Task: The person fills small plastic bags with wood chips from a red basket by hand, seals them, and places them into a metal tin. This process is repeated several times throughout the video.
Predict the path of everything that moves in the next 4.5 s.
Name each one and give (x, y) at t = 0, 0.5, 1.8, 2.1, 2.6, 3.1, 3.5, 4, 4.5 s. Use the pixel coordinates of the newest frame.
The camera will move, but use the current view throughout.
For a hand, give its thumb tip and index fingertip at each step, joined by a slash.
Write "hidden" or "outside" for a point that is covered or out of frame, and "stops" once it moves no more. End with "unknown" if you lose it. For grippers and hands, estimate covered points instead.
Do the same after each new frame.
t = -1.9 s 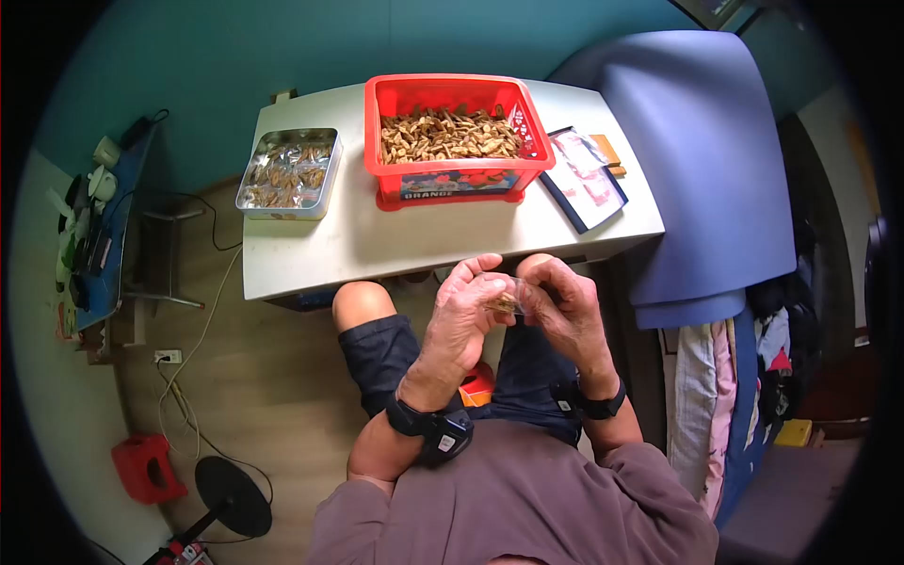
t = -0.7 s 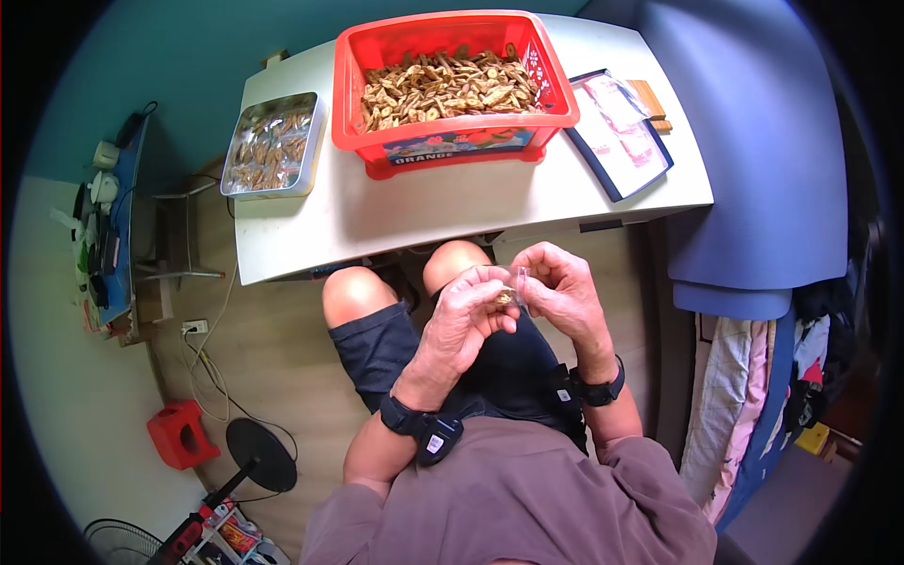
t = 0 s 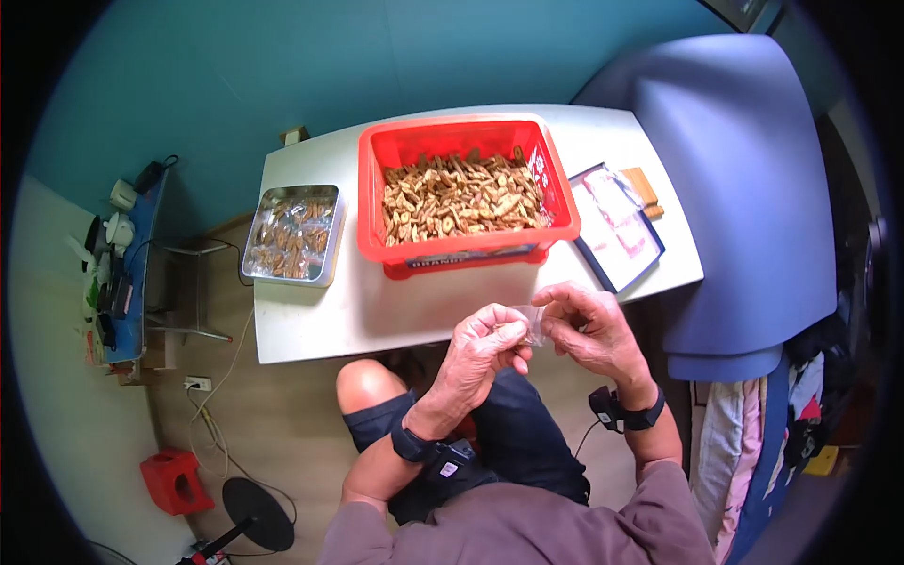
small zip bag of wood chips: (524, 326) (446, 220) (324, 210) (324, 209) (326, 208) (326, 208) (329, 209) (323, 208) (323, 205)
left hand: (516, 321)/(523, 323) (434, 216)/(444, 221) (308, 207)/(322, 205) stops
right hand: (547, 323)/(538, 304) (450, 177)/(437, 168) (454, 209)/(436, 204) (469, 204)/(462, 200) (430, 229)/(410, 231) (449, 218)/(438, 212) (444, 208)/(432, 203) (415, 216)/(400, 213) (439, 208)/(444, 199)

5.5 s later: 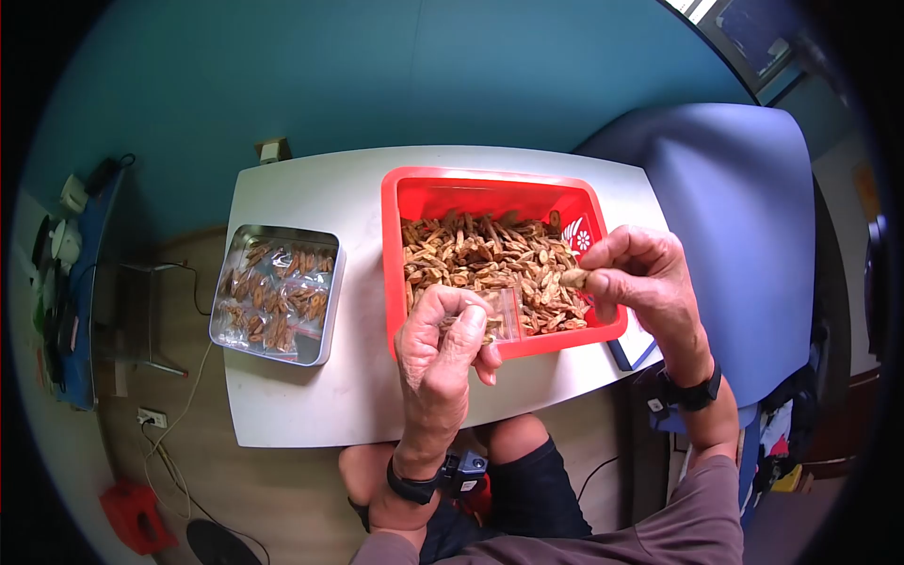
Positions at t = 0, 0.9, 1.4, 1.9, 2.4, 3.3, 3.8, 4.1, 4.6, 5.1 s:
small zip bag of wood chips: (493, 316) (511, 316) (502, 320) (531, 329) (569, 344) (579, 361) (589, 366) (596, 381) (602, 398) (607, 404)
wood chip: (575, 278) (528, 310) hidden hidden hidden hidden hidden hidden hidden hidden
left hand: (470, 307)/(482, 312) (492, 306)/(500, 314) (515, 318)/(512, 320) (530, 320)/(535, 328) (554, 326)/(577, 336) (585, 358)/(587, 352) (595, 369)/(593, 370) (599, 382)/(609, 377) (593, 373)/(600, 378) (600, 379)/(602, 384)
right hand: (588, 276)/(587, 264) (545, 315)/(555, 306) (537, 313)/(531, 292) (554, 328)/(569, 322) (586, 319)/(606, 322) (607, 349)/(616, 351) (611, 378)/(607, 343) (618, 381)/(622, 371) (620, 396)/(636, 387) (625, 400)/(633, 377)

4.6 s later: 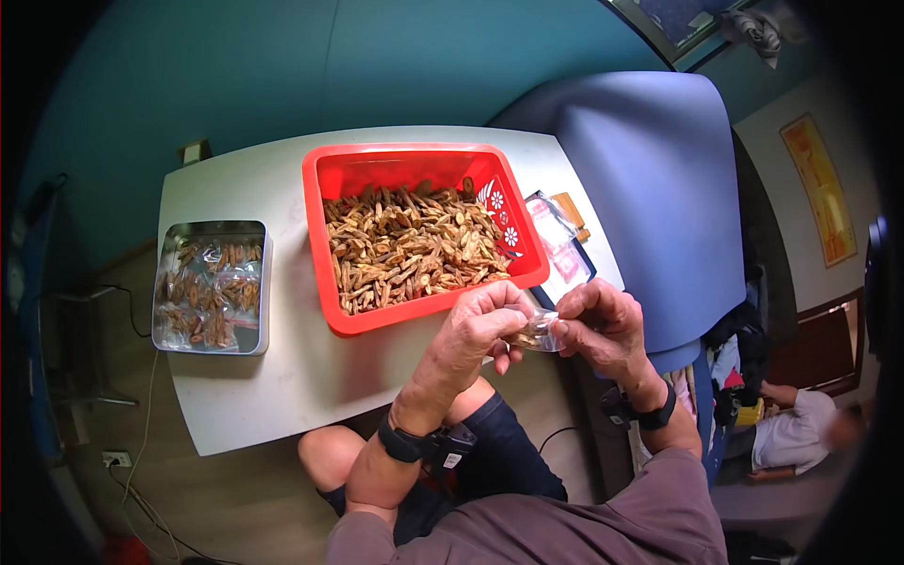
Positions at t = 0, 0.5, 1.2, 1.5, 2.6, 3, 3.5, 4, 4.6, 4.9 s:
small zip bag of wood chips: (535, 332) (542, 336) (549, 349) (553, 364) (548, 357) (542, 355) (543, 354) (539, 407) (472, 330) (463, 292)
left hand: (522, 309)/(530, 315) (529, 313)/(533, 319) (541, 328)/(542, 296) (551, 354)/(554, 303) (544, 362)/(553, 312) (541, 355)/(538, 347) (542, 342)/(539, 336) (537, 395)/(536, 389) (460, 317)/(463, 315) (450, 290)/(452, 281)
right hand: (553, 327)/(567, 317) (559, 330)/(562, 308) (552, 348)/(567, 336) (563, 367)/(566, 351) (556, 354)/(556, 344) (549, 346)/(549, 343) (565, 346)/(560, 341) (552, 399)/(549, 397) (477, 315)/(481, 309) (465, 272)/(471, 269)

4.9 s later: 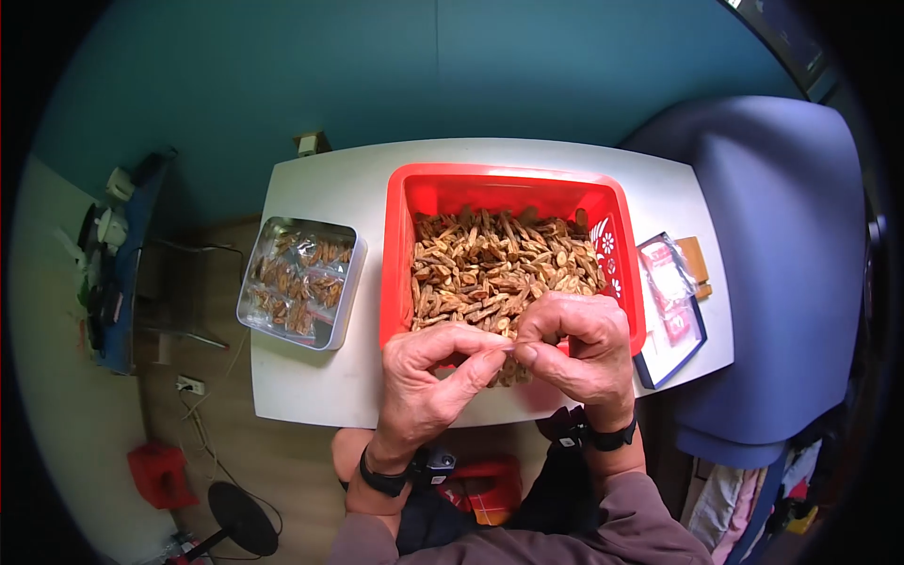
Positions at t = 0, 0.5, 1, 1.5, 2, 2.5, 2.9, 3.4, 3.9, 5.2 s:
small zip bag of wood chips: (511, 364) (543, 340) (524, 340) (525, 341) (540, 339) (534, 353) (530, 344) (528, 335) (523, 338) (307, 324)
left hand: (499, 359)/(504, 349) (523, 332)/(527, 328) (509, 334)/(510, 336) (512, 332)/(513, 329) (524, 333)/(522, 329) (523, 334)/(520, 335) (516, 331)/(515, 333) (520, 327)/(519, 321) (507, 346)/(511, 335) (299, 319)/(302, 319)
right hand: (521, 343)/(528, 342) (566, 326)/(572, 324) (535, 331)/(538, 322) (533, 330)/(536, 322) (558, 323)/(557, 320) (547, 330)/(543, 326) (547, 323)/(543, 319) (541, 327)/(543, 322) (525, 343)/(533, 336) (515, 366)/(503, 359)

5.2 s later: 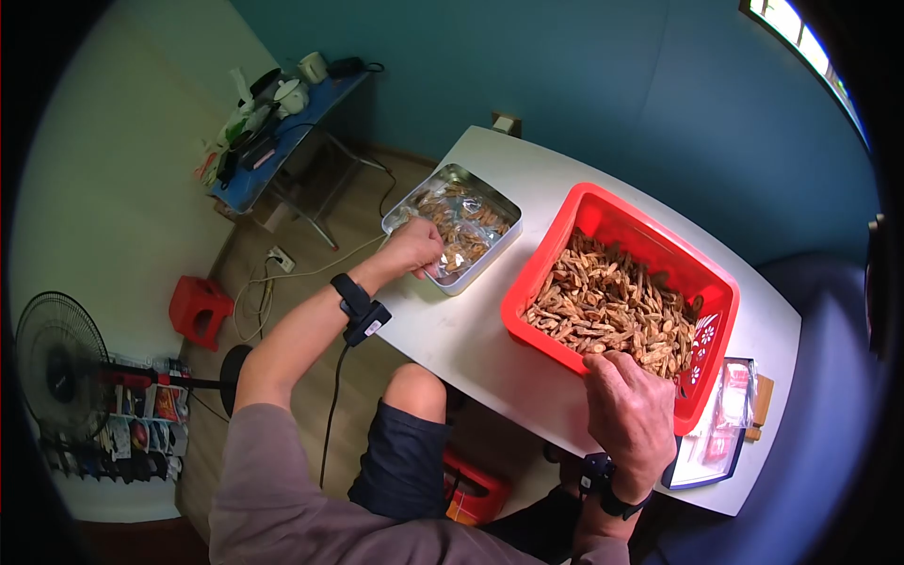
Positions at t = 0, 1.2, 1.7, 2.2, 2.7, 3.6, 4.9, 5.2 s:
left hand: (436, 254)/(439, 255) (443, 260)/(448, 260) (454, 258)/(447, 242) (450, 242)/(442, 224) (477, 257)/(435, 201) (479, 241)/(438, 199) (537, 249)/(531, 201) (582, 292)/(581, 236)
right hand: (597, 378)/(593, 365) (599, 375)/(594, 356) (608, 378)/(602, 360) (611, 378)/(606, 359) (613, 378)/(609, 362) (611, 375)/(608, 354) (687, 360)/(699, 342) (736, 512)/(754, 519)

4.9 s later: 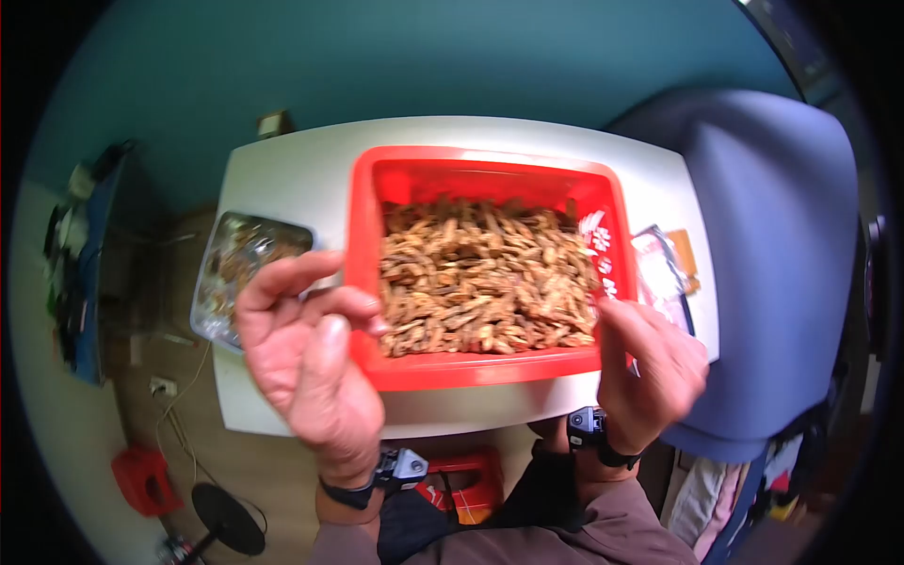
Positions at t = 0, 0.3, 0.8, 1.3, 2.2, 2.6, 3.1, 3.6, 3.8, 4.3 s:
small empty clear zip bag: hidden hidden hidden hidden (638, 275) (648, 274) (652, 275) (672, 281) (715, 309) (545, 378)
left hand: (326, 323)/(285, 254) (421, 341)/(377, 264) (517, 352)/(501, 284) (502, 336)/(481, 267) (486, 335)/(459, 260) (477, 344)/(447, 263) (491, 351)/(460, 268) (477, 350)/(447, 274) (528, 375)/(529, 335) (534, 414)/(537, 400)
right hand: (608, 318)/(618, 301) (746, 454)/(769, 450) (663, 318)/(668, 303) (618, 294)/(626, 285) (636, 275)/(632, 275) (649, 272)/(647, 282) (649, 278)/(650, 296) (670, 291)/(668, 290) (731, 295)/(722, 296) (586, 361)/(582, 368)

